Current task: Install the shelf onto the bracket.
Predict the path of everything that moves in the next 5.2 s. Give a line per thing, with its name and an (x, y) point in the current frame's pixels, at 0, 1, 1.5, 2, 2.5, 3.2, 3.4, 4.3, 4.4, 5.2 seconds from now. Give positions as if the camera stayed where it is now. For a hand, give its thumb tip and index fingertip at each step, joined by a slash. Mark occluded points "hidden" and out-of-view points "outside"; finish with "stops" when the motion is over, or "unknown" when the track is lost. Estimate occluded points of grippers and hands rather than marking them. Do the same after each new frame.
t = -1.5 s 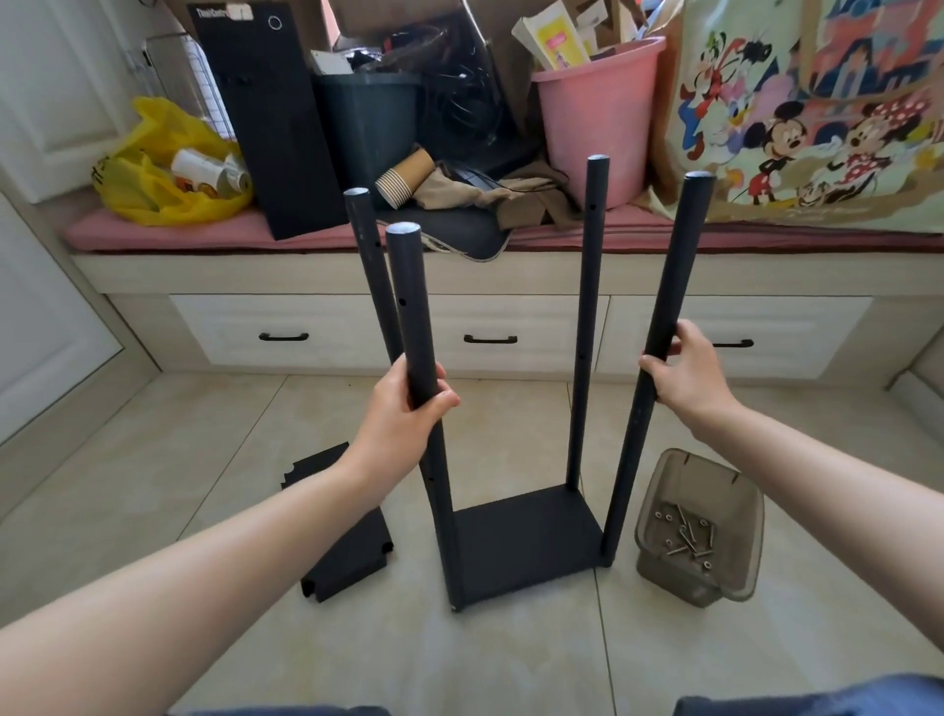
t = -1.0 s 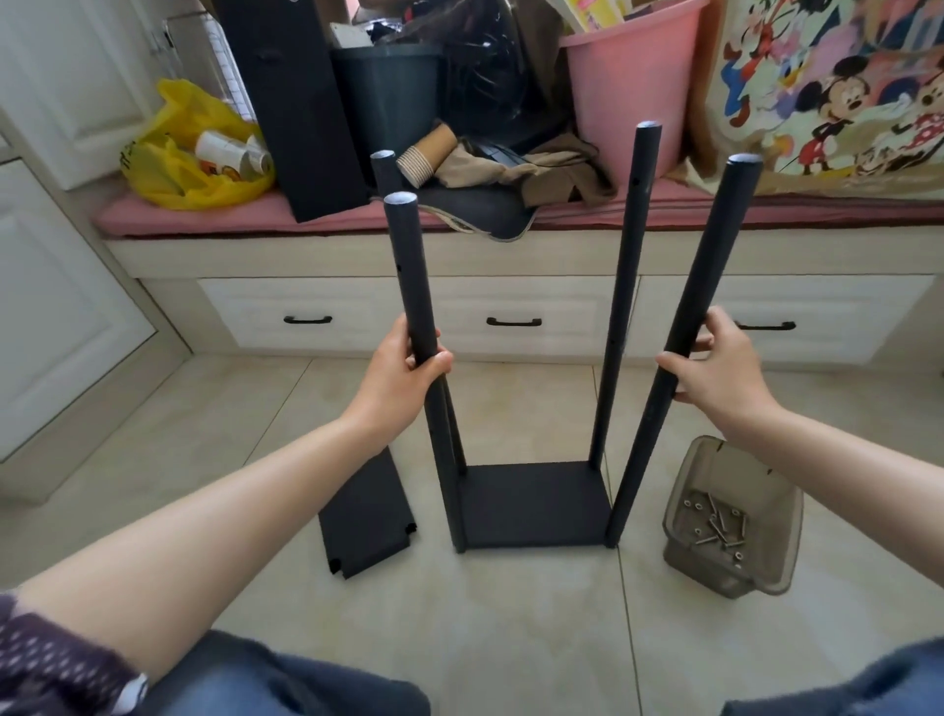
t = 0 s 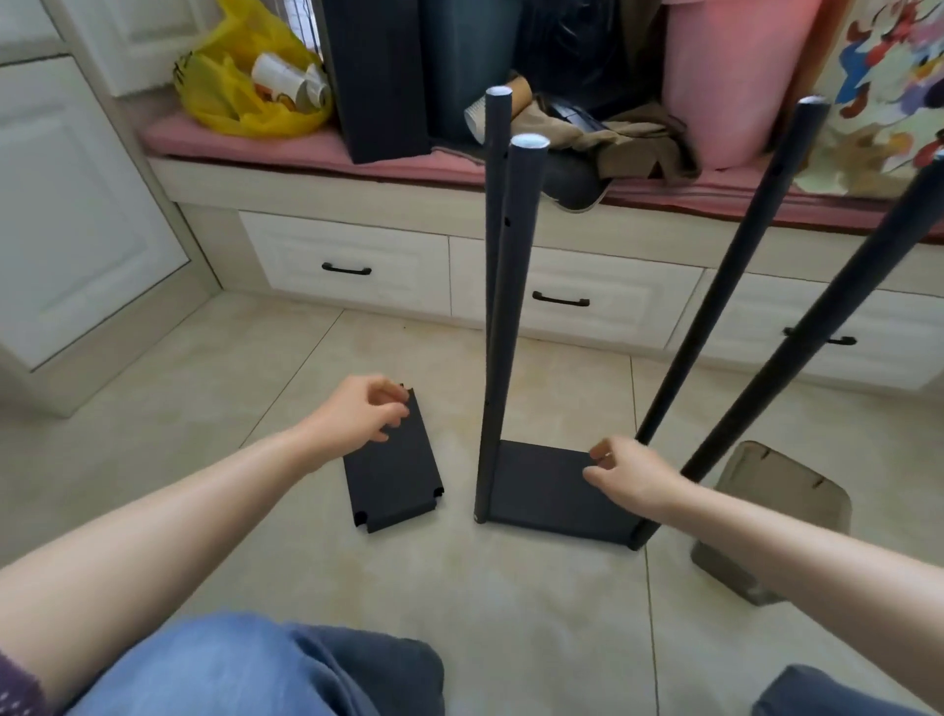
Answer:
black notched shelf panel: (391, 464) (383, 447) (384, 452) (372, 437) (380, 395) (572, 378) (611, 363) (751, 23) (744, 11) (695, 106)
left hand: (399, 410)/(405, 401) (375, 511)/(361, 498) (367, 508)/(367, 512) (352, 475)/(355, 481) (301, 402)/(311, 409) (391, 345)/(399, 362) (408, 307)/(429, 320) outside outside (531, 72)/(527, 85)
right hand: (584, 464)/(592, 453) (417, 498)/(429, 494) (420, 496)/(425, 499) (404, 455)/(404, 457) (453, 390)/(449, 397) (787, 321)/(731, 355) (862, 327)/(783, 336) outside outside (889, 80)/(873, 100)

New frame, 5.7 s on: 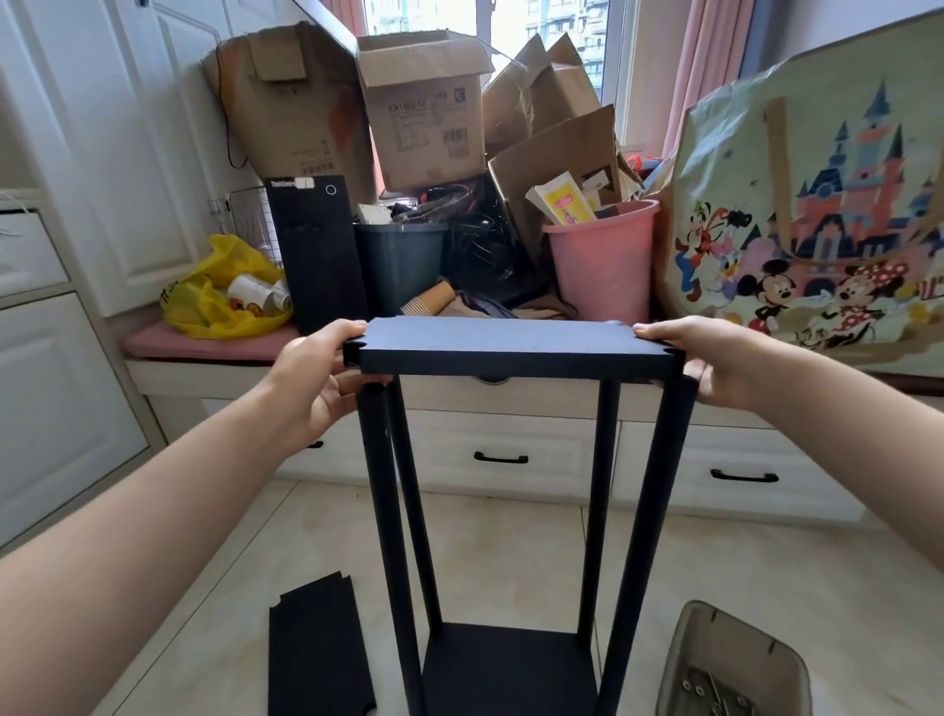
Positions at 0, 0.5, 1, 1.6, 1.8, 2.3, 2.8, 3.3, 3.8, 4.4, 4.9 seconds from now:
black notched shelf panel: (512, 343) (525, 349) (522, 369) (516, 369) (517, 375) (511, 381) (517, 395) (516, 418) (517, 435) (516, 452) (514, 484)
left hand: (365, 326)/(368, 335) (382, 334)/(384, 346) (384, 376)/(393, 384) (385, 361)/(395, 369) (383, 370)/(399, 382) (376, 394)/(378, 360) (366, 384)/(390, 389) (360, 419)/(392, 414) (342, 412)/(401, 437) (372, 452)/(398, 440) (374, 493)/(401, 472)
right hand: (629, 335)/(627, 336) (641, 333)/(637, 335) (634, 343)/(630, 351) (639, 350)/(633, 369) (641, 353)/(636, 371) (640, 356)/(635, 370) (642, 376)/(633, 392) (645, 391)/(635, 409) (648, 411)/(636, 428) (647, 451)/(636, 451) (642, 493)/(633, 494)

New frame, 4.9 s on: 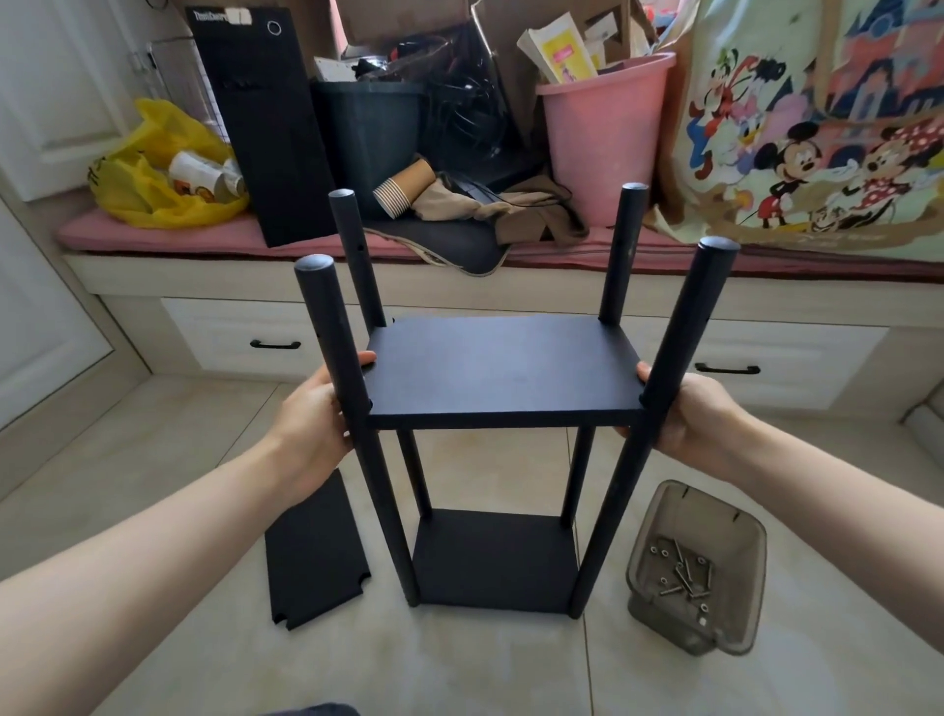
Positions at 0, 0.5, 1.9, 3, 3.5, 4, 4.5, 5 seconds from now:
black four-post rack frame: (494, 557) (494, 557) (494, 557) (500, 559) (513, 630) (534, 638) (521, 644) (522, 649)
black notched shelf panel: (501, 368) (501, 383) (498, 420) (495, 425) (483, 439) (482, 439) (477, 440) (475, 447)
left hand: (349, 379)/(377, 356) (362, 402)/(381, 384) (377, 438)/(384, 415) (377, 492)/(382, 493) (520, 493)/(521, 481) (554, 498)/(533, 467) (549, 495)/(527, 463) (543, 505)/(529, 474)
right hand: (636, 374)/(626, 376) (630, 382)/(618, 387) (618, 444)/(616, 453) (604, 467)/(597, 464) (572, 489)/(575, 494) (601, 534)/(580, 467) (575, 512)/(563, 465) (574, 514)/(567, 481)

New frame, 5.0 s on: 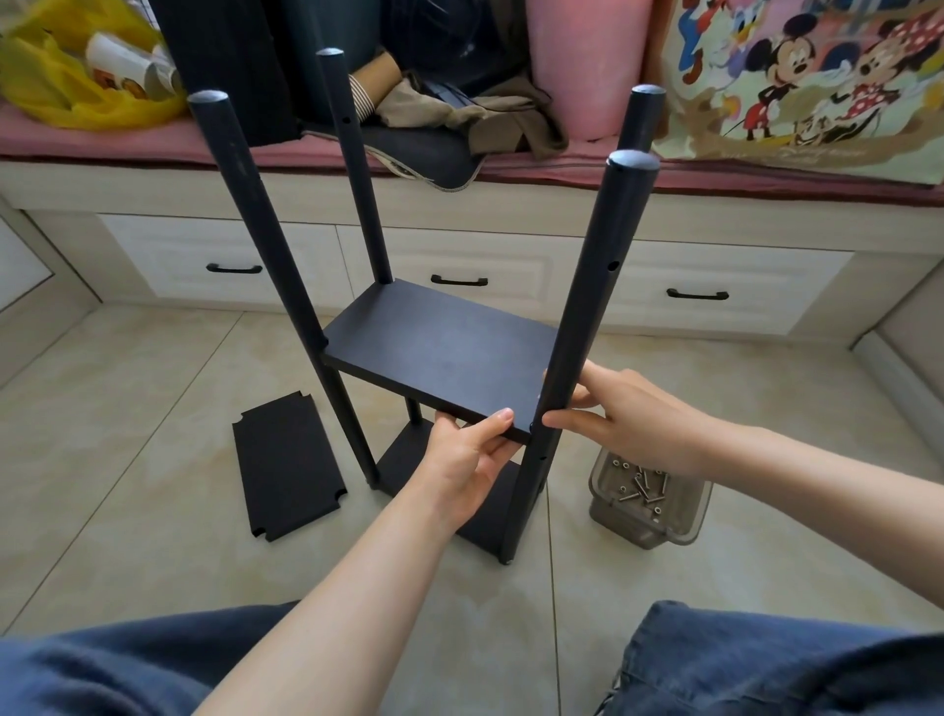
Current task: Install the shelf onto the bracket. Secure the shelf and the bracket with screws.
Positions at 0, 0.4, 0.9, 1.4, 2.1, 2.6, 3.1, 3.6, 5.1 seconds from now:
black four-post rack frame: (479, 506) (478, 507) (480, 502) (472, 487) (471, 486) (487, 497) (489, 492) (488, 483) (485, 483)
left hand: (511, 410)/(498, 384) (511, 415)/(500, 388) (507, 413)/(494, 391) (459, 374)/(448, 366) (454, 372)/(443, 369) (497, 401)/(485, 390) (494, 403)/(486, 389) (472, 399)/(481, 393) (465, 396)/(473, 396)
right hand: (540, 412)/(533, 376) (536, 409)/(535, 374) (526, 423)/(524, 393) (521, 430)/(530, 418) (521, 430)/(525, 417) (525, 438)/(526, 422) (530, 444)/(520, 424) (584, 384)/(577, 336) (603, 460)/(619, 461)

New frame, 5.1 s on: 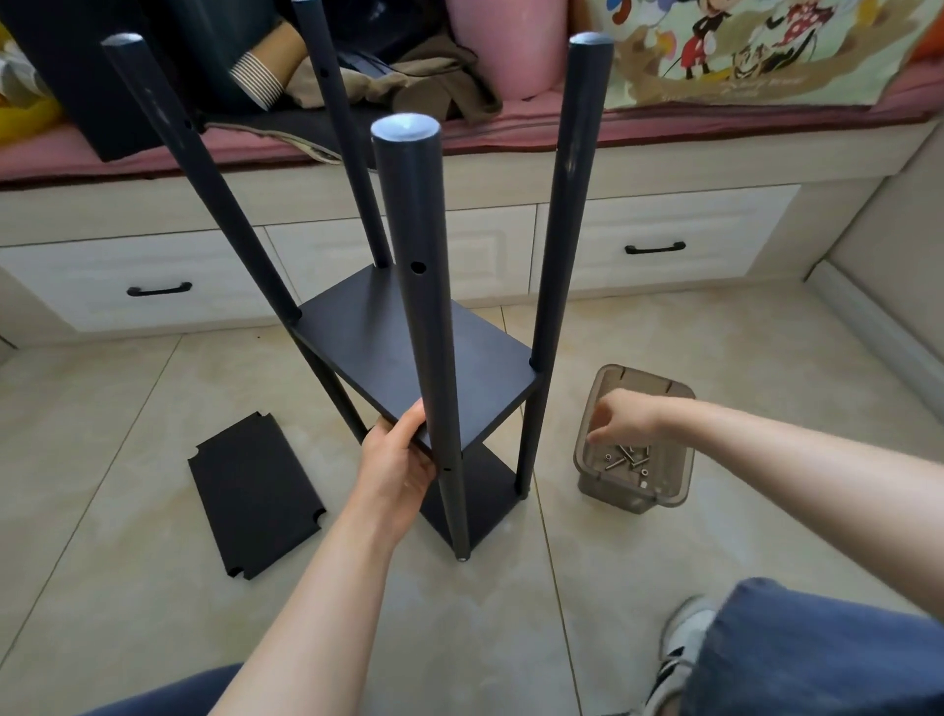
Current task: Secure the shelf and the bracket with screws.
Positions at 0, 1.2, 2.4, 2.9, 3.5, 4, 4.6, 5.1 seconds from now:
black four-post rack frame: (465, 490) (468, 504) (475, 494) (473, 497) (469, 514) (453, 530) stops
translucent plastic screw box: (634, 446) (599, 552) stops
silver screw: hidden hidden hidden hidden (514, 497) (476, 500) stops
left hand: (429, 400)/(438, 398) (439, 419)/(457, 430) (436, 427)/(452, 433) (448, 427)/(467, 430) (460, 435)/(479, 440) (455, 445)/(475, 448) stops
right hand: (585, 439)/(601, 436) (576, 637)/(561, 611) (585, 572)/(575, 557) (585, 557)/(580, 551) (511, 511)/(516, 506) (481, 520)/(480, 512) (490, 514)/(490, 509) (467, 500)/(486, 497)

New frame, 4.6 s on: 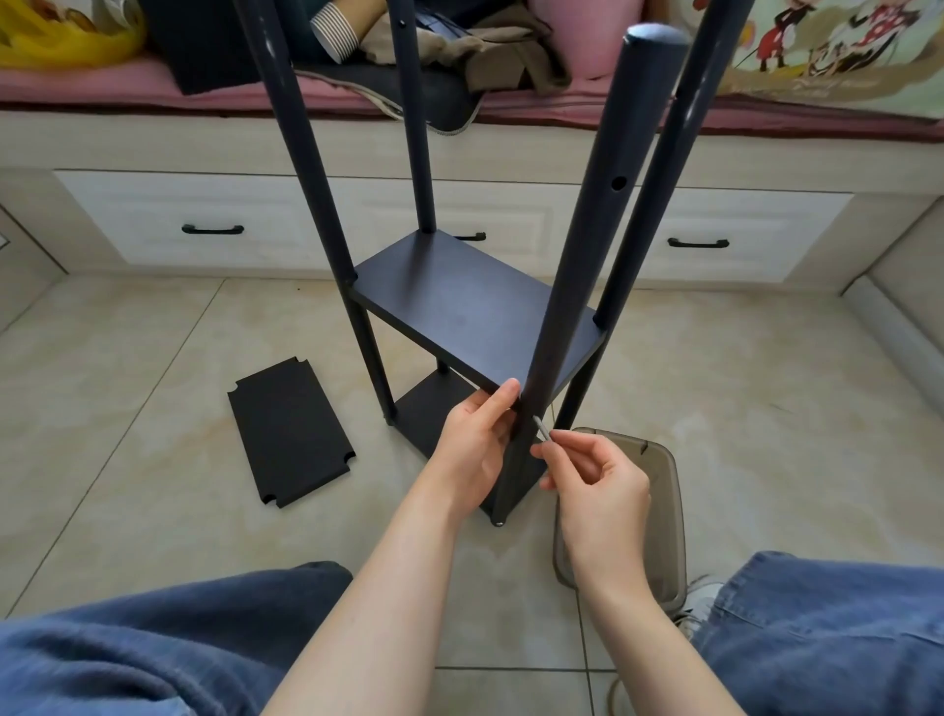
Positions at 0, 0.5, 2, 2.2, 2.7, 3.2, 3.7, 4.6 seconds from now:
left hand: (515, 382)/(531, 387) (521, 383)/(534, 391) (521, 382)/(536, 392) (518, 382)/(537, 391) (519, 376)/(538, 390) (518, 378)/(531, 377) (519, 378)/(530, 374) (538, 405)/(526, 381)
right hand: (546, 445)/(548, 439) (525, 430)/(545, 428) (535, 432)/(539, 426) (539, 428)/(538, 425) (538, 425)/(532, 422) (540, 419)/(552, 420) (537, 420)/(544, 419) (539, 410)/(567, 388)

